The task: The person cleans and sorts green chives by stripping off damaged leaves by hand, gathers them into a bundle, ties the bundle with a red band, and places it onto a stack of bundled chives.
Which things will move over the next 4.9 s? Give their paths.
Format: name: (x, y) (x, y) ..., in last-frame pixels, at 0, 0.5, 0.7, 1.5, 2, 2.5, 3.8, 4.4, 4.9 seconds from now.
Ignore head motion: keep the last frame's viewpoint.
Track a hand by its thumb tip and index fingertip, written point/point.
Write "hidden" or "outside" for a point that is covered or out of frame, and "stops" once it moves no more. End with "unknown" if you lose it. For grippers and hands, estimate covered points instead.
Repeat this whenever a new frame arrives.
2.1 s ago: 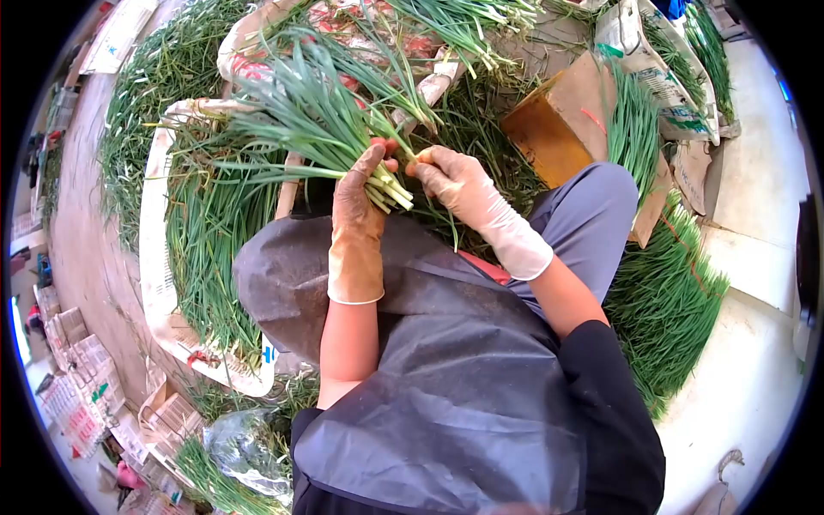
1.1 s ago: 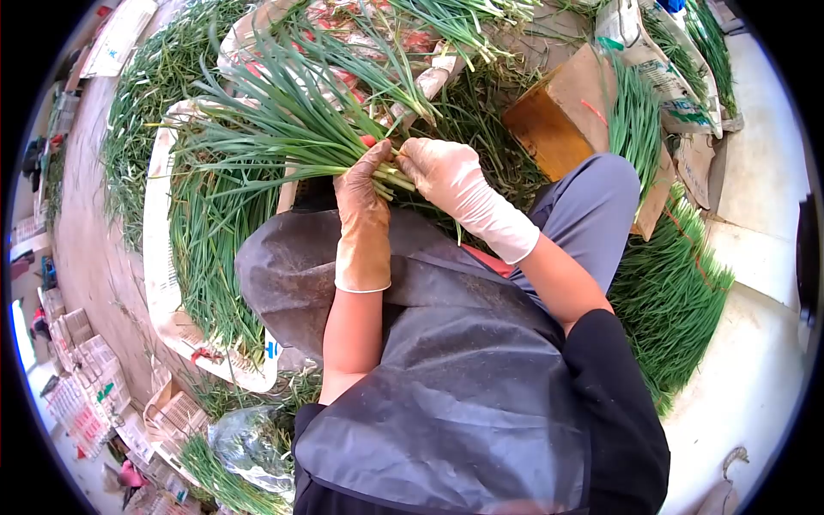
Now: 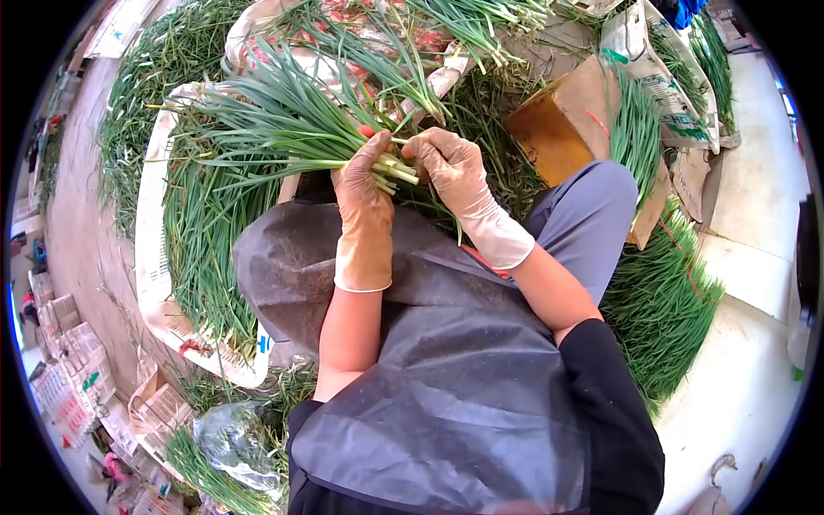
bunch of green chives: (309, 133) (278, 139) (292, 129) (346, 119) (357, 118) (346, 120) (372, 126) (373, 161) (370, 162)
left hand: (384, 136)/(367, 130) (355, 132)/(338, 129) (375, 132)/(360, 127) (401, 135)/(399, 131) (417, 145)/(414, 131) (404, 144)/(397, 138) (415, 156)/(416, 151) (424, 202)/(426, 198) (417, 208)/(420, 199)
right hand: (411, 145)/(409, 154) (472, 166)/(474, 161) (421, 153)/(425, 145) (437, 142)/(440, 143) (440, 163)/(442, 156) (475, 172)/(476, 177) (436, 169)/(439, 173) (440, 196)/(440, 203) (457, 180)/(451, 189)

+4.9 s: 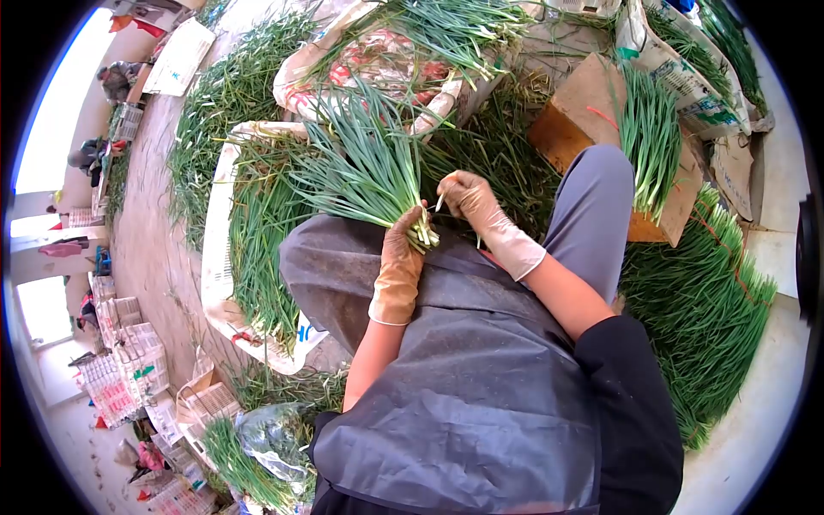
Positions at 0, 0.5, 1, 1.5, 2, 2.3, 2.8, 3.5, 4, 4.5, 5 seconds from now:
bunch of green chives: (376, 174) (376, 176) (356, 180) (293, 130) (396, 161) (348, 153) (457, 43) (629, 24) (709, 137) (682, 144) (655, 135)
left hand: (416, 209)/(422, 203) (421, 218)/(425, 213) (387, 210)/(392, 202) (348, 142)/(349, 133) (436, 195)/(435, 182) (411, 192)/(401, 173) (520, 114)/(511, 74) (653, 91)/(644, 72) unknown
right hand: (443, 181)/(442, 190) (426, 209)/(433, 206) (477, 162)/(490, 154) (476, 167)/(472, 174) (459, 210)/(461, 209) (471, 209)/(488, 179) (512, 112)/(559, 45) (625, 89)/(662, 75) (714, 208)/(704, 166) (669, 171)/(687, 175) (645, 159)/(670, 171)

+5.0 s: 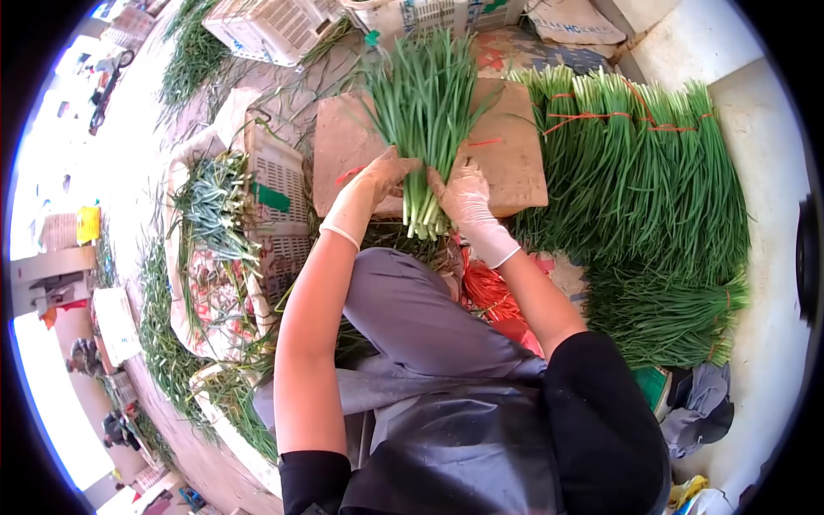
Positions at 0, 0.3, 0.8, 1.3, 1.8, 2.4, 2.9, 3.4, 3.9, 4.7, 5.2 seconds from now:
bunch of green chives: (427, 122) (429, 133) (399, 132) stops
small bunch of green chives: hidden hidden hidden (212, 323) (227, 380) (234, 379) (235, 383) (235, 382) (233, 383) (240, 378) (224, 388)
left hand: (425, 159)/(409, 150) (332, 184)/(334, 173) (265, 357)/(269, 348) (252, 364)/(257, 355) (228, 383)/(227, 380) (240, 376)/(240, 369) (238, 381)/(240, 374) (242, 383)/(245, 374) (243, 377)/(245, 373) (245, 378)/(253, 368) (234, 378)/(235, 370)
right hand: (429, 172)/(471, 141) (442, 163)/(477, 155) (248, 255)/(249, 244) (242, 328)/(244, 320) (310, 346)/(313, 338) (251, 370)/(255, 368) (262, 383)/(263, 376) (270, 395)/(269, 389) (267, 381)/(262, 373) (268, 366)/(276, 362) (254, 327)/(262, 330)

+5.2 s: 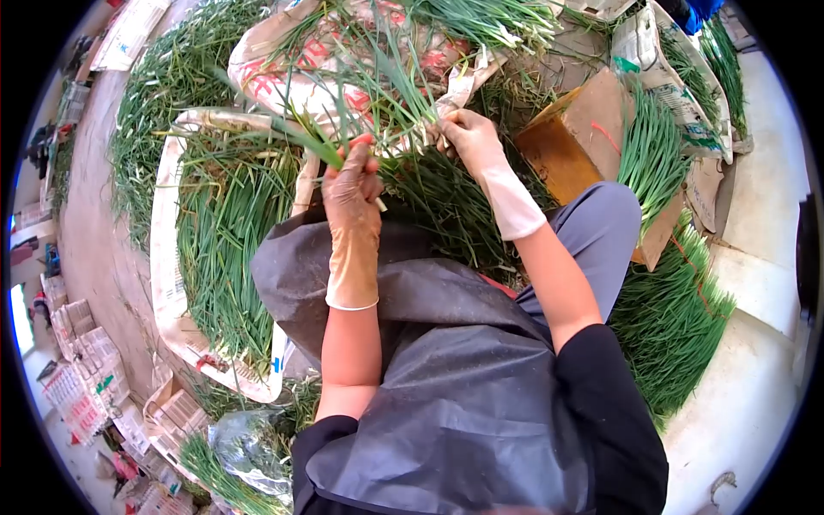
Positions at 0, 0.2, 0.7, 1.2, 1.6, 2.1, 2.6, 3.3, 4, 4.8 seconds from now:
small bunch of green chives: (315, 144) (392, 140) (380, 141) (348, 153) (370, 143) (346, 151) (316, 152) (312, 152) (377, 139) (274, 151)
loose pile of untrimmed chives: (494, 19) (494, 19) (494, 19) (494, 19) (494, 19) (494, 19) (494, 19) (494, 19) (494, 19) outside
left hand: (363, 146)/(367, 140) (420, 156)/(423, 154) (413, 152)/(413, 155) (389, 152)/(380, 154) (396, 157)/(399, 162) (373, 155)/(383, 152) (350, 154)/(360, 145) (346, 150)/(357, 146) (397, 157)/(403, 151) (321, 155)/(323, 156)
right hand: (441, 125)/(439, 136) (438, 176)/(439, 182) (431, 189)/(431, 192) (460, 202)/(467, 207) (429, 196)/(436, 189) (459, 184)/(452, 183) (480, 207)/(483, 204) (463, 142)/(462, 138) (436, 180)/(429, 184) (459, 30)/outside

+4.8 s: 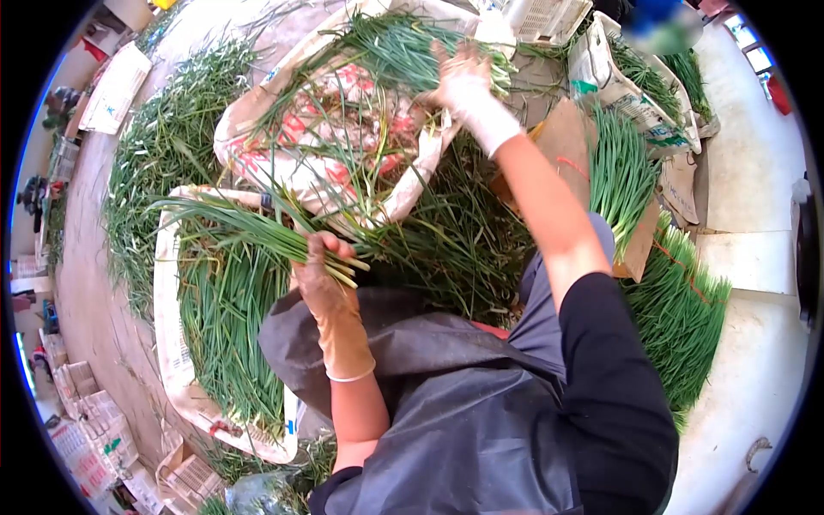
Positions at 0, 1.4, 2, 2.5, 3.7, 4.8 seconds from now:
small bunch of green chives: (270, 234) (280, 231) (379, 237) (366, 245) (281, 269) (338, 257)
loose pile of untrimmed chives: (418, 51) (361, 140) (388, 158) stops
left hand: (312, 235)/(314, 235) (316, 239)/(321, 225) (416, 244)/(413, 243) (396, 259)/(392, 251) (326, 273)/(339, 257) (379, 272)/(376, 270)
right hand: (422, 94)/(441, 46) (436, 173)/(448, 161) (436, 257)/(435, 268) (420, 274)/(419, 261) (409, 240)/(425, 236) (460, 279)/(460, 283)

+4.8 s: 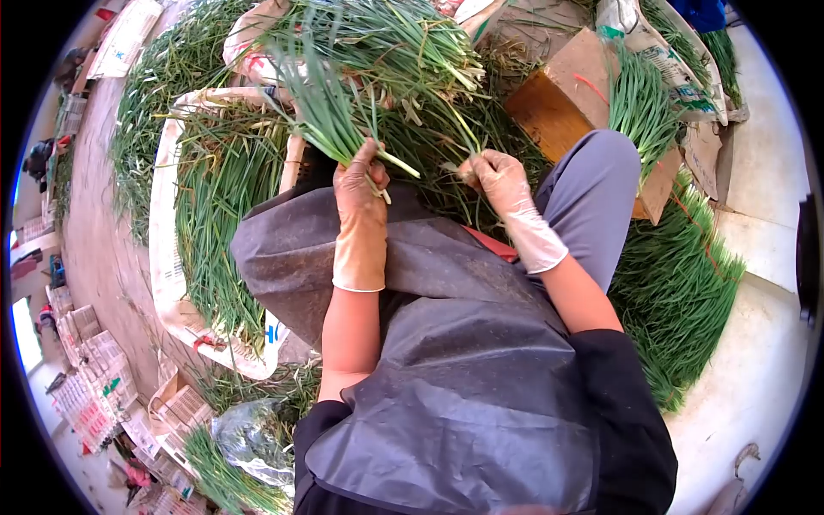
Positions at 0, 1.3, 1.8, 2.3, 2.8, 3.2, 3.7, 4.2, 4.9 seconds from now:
small bunch of green chives: (332, 126) (275, 141) (272, 143) (284, 142) (291, 171) (314, 181) (321, 178) (326, 181) (315, 180)
left hand: (375, 143)/(372, 143) (307, 135)/(321, 129) (317, 132)/(322, 130) (329, 138)/(337, 136) (354, 175)/(358, 174) (364, 202)/(365, 196) (365, 171)/(368, 170) (377, 191)/(378, 187) (358, 204)/(341, 194)
right hand: (464, 164)/(464, 172) (431, 141)/(436, 140) (411, 129)/(424, 118) (442, 107)/(448, 103) (477, 123)/(483, 123) (398, 115)/(411, 136) (428, 179)/(434, 181) (447, 172)/(439, 186) (506, 118)/(495, 121)

